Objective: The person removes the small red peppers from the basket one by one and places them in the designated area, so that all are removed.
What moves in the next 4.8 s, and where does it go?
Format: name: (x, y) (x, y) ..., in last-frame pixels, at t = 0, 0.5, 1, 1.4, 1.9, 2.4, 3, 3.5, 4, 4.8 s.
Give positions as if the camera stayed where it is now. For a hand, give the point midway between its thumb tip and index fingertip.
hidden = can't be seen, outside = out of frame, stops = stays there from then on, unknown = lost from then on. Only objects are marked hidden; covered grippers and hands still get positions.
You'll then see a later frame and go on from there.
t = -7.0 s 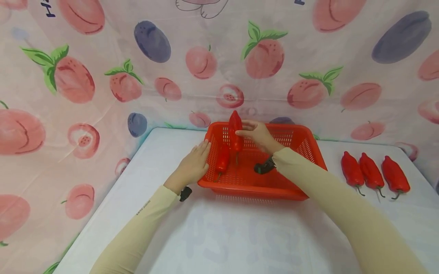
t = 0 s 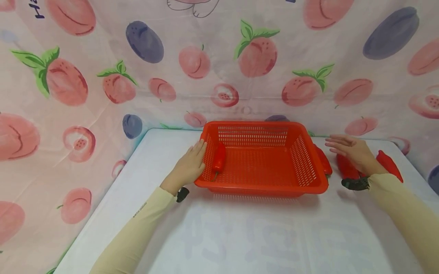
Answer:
right hand: (330, 138) (327, 128) (304, 120) (282, 120) (257, 125) (242, 132) (231, 141) (227, 146) (224, 150) (222, 152)

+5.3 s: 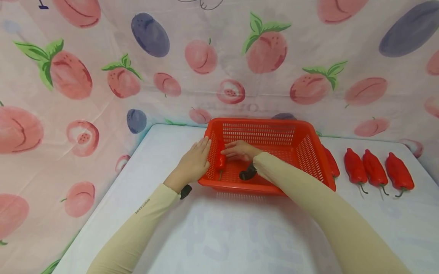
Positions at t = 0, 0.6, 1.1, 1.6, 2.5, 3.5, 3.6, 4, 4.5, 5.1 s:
small red pepper: (220, 155) (220, 151) (221, 147) (224, 139) (237, 125) (274, 129) (279, 132) (305, 143) (334, 154) (356, 165)
right hand: (224, 150) (223, 145) (225, 141) (229, 134) (243, 120) (277, 124) (283, 126) (310, 135) (338, 147) (364, 158)

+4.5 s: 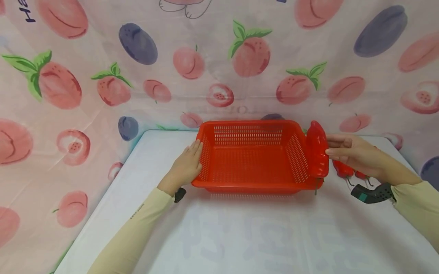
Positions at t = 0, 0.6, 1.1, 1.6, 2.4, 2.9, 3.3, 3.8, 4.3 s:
small red pepper: (318, 150) (339, 160) (344, 174) (342, 190) (342, 195) stops
right hand: (321, 143) (346, 153) (352, 170) (347, 182) (343, 190) (346, 189) unknown

